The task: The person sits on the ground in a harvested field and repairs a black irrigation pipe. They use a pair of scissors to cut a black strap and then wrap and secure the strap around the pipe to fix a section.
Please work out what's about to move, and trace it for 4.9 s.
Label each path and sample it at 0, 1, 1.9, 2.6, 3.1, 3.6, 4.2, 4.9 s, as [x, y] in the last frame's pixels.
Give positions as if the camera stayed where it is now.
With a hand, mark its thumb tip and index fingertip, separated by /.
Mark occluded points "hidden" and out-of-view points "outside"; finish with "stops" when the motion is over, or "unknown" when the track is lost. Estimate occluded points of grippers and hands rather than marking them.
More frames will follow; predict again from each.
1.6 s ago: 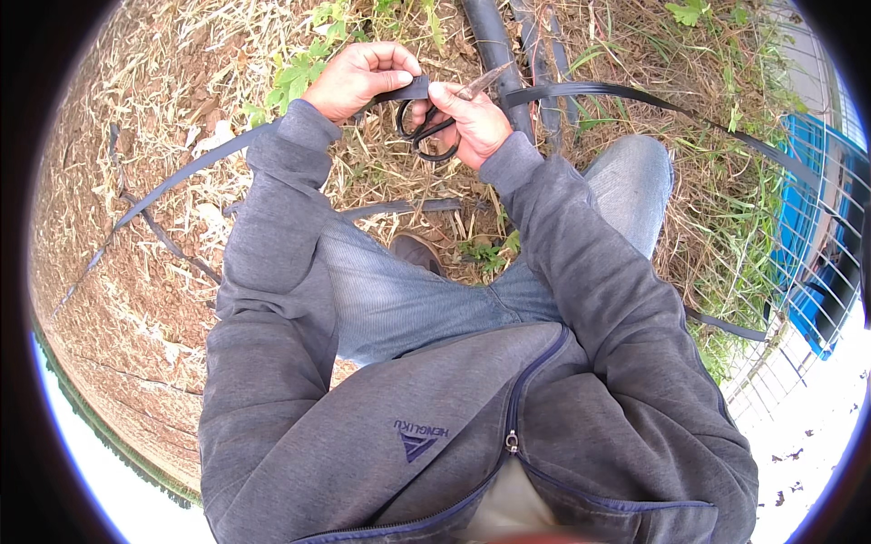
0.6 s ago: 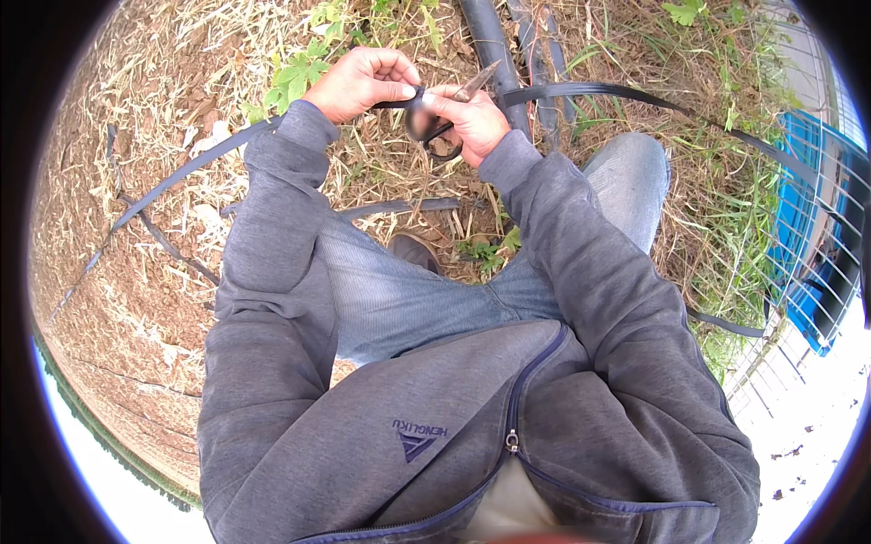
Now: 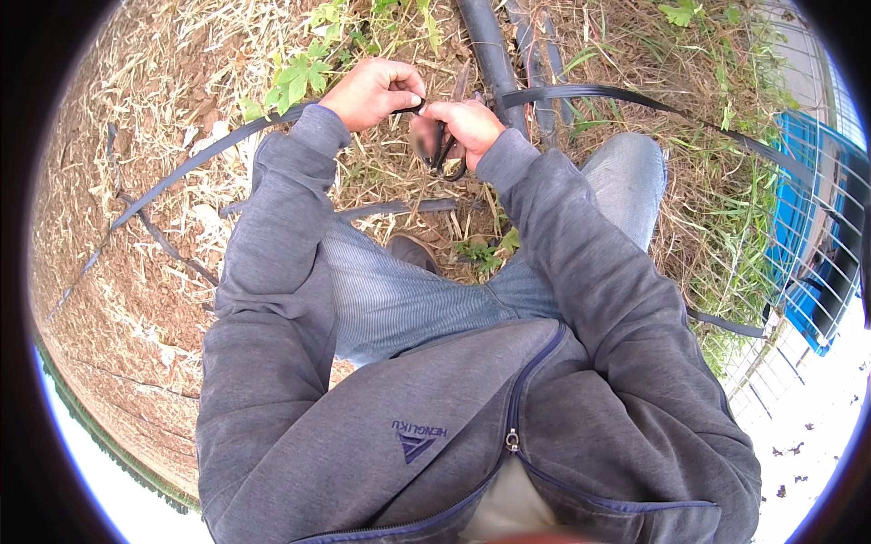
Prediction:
black-handled scissors: [450, 125] [464, 94] [459, 114] [462, 119] [471, 104] [524, 97] [513, 102] hidden
long black irrigation tape: [229, 141] [235, 153] [237, 154] [247, 146] [249, 166] [268, 157] [269, 158] [278, 154]
black irrigation tape length: [640, 99] [640, 99] [641, 99] [649, 105] [656, 106] [664, 109] [657, 106] [637, 98]
left hand: [417, 100]/[420, 99] [426, 100]/[422, 104] [431, 99]/[428, 103] [439, 97]/[437, 96] [439, 113]/[437, 110] [431, 111]/[426, 109] [419, 109]/[416, 109] [421, 109]/[424, 109]
right hand: [427, 112]/[420, 124] [428, 113]/[434, 111] [437, 109]/[436, 112] [443, 108]/[438, 115] [458, 115]/[465, 120] [520, 105]/[525, 95] [507, 112]/[508, 101] [504, 109]/[502, 103]

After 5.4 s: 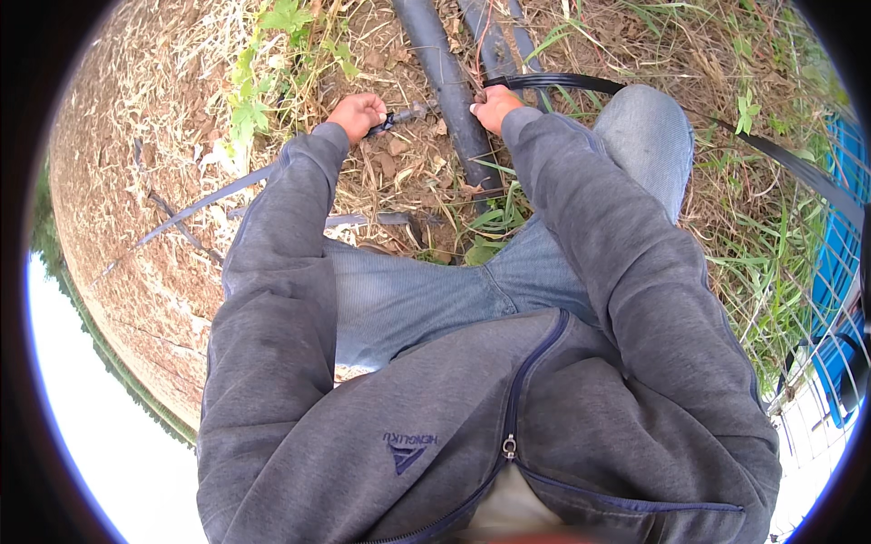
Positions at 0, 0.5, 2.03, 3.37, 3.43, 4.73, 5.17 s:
long black irrigation tape: [242, 184] [248, 174] [244, 166] [262, 172] [265, 172] [218, 213] [201, 227]
black irrigation tape length: [610, 87] [603, 85] [585, 76] [768, 143] stops
left hand: [383, 116]/[384, 116] [382, 117]/[385, 116] [393, 120]/[392, 121] [398, 104]/[396, 101] [398, 104]/[396, 101] [451, 103]/[451, 100] [444, 100]/[443, 98]
right hand: [469, 107]/[480, 100] [468, 108]/[477, 98] [469, 110]/[479, 101] [458, 75]/[453, 63] [449, 92]/[442, 75] [463, 80]/[443, 78] [473, 74]/[456, 69]

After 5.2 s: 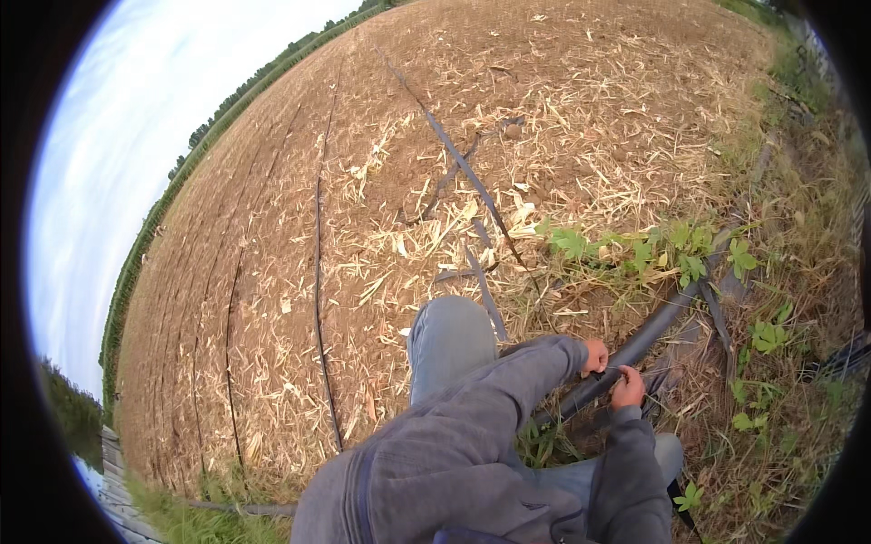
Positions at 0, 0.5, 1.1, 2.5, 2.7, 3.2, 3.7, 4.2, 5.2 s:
long black irrigation tape: [490, 204] [502, 214] [494, 218] [520, 222] [517, 220] [518, 222] stops
left hand: [602, 369]/[602, 367] [601, 369]/[602, 369] [594, 359]/[596, 357] [578, 329]/[577, 328] stops
right hand: [624, 379]/[623, 367] [623, 380]/[622, 370] [615, 376]/[618, 366] [592, 359]/[604, 360] stops

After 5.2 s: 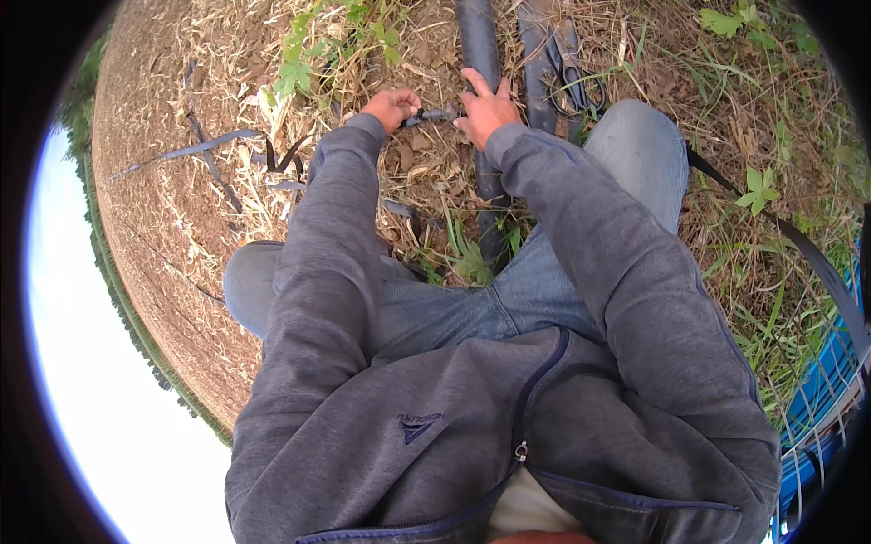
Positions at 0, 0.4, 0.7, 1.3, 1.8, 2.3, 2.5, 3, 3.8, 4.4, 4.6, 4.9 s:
long black irrigation tape: [249, 133] [251, 132] [252, 132] [253, 132] [252, 134] [249, 138] [242, 129] [245, 132] [245, 132] [244, 136] [240, 138] [350, 126]
left hand: [415, 110]/[419, 109] [416, 109]/[419, 108] [419, 109]/[421, 109] [426, 106]/[426, 109] [427, 108]/[431, 109] [426, 122]/[429, 110] [432, 120]/[433, 105] [430, 121]/[432, 101] [415, 123]/[418, 116] [422, 118]/[426, 84] [420, 113]/[426, 72] [402, 117]/[396, 106]
right hand: [463, 121]/[469, 105] [464, 121]/[468, 107] [464, 121]/[468, 107] [464, 123]/[469, 105] [452, 125]/[455, 104] [451, 126]/[455, 110] [453, 121]/[460, 102] [453, 124]/[459, 106] [452, 125]/[456, 110] [440, 108]/[437, 97] [433, 107]/[432, 103] [436, 106]/[431, 104]

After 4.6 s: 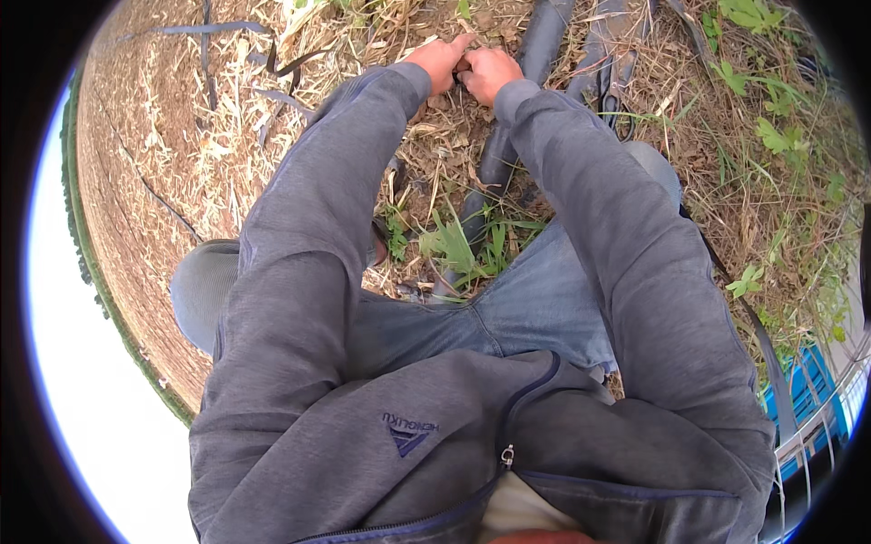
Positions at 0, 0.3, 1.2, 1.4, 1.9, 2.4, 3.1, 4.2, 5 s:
long black irrigation tape: [255, 27] [372, 58] [411, 66] [413, 63] [414, 69] [389, 75] [373, 71] [351, 67] [350, 64]
left hand: [446, 73]/[472, 37] [431, 69]/[430, 57] [453, 77]/[455, 80] [454, 77]/[454, 83] [460, 84]/[453, 85] [448, 76]/[447, 68] [451, 78]/[452, 71] [449, 84]/[453, 73] [444, 75]/[443, 72]
right hand: [466, 73]/[465, 69] [468, 73]/[463, 70] [463, 69]/[464, 66] [463, 69]/[462, 67] [463, 70]/[463, 69] [470, 79]/[471, 64] [474, 92]/[483, 83] stops

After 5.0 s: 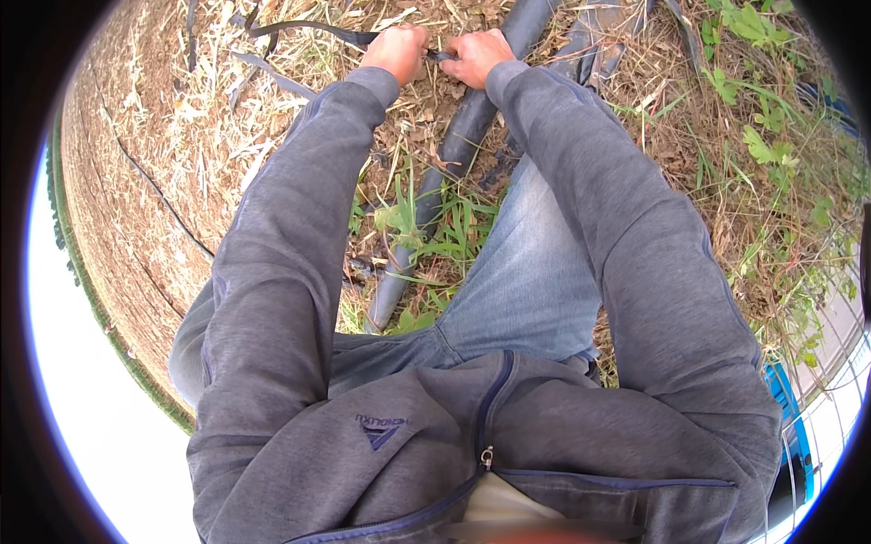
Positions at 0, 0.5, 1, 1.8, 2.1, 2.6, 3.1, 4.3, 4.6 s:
long black irrigation tape: [327, 29] [328, 29] [325, 28] [284, 29] [286, 26] [286, 31] stops
left hand: [421, 47]/[420, 44] [424, 52]/[425, 49] [433, 58]/[431, 55] [436, 51]/[441, 50] [436, 51]/[445, 49] [437, 51]/[444, 49] [437, 54]/[444, 52] [457, 52]/[453, 48] [456, 56]/[454, 54]
right hand: [446, 65]/[455, 59] [446, 65]/[456, 60] [446, 66]/[457, 60] [451, 66]/[443, 29] [452, 64]/[444, 27] [450, 63]/[441, 33] [447, 61]/[440, 33] [470, 78]/[475, 52] [467, 78]/[473, 55]

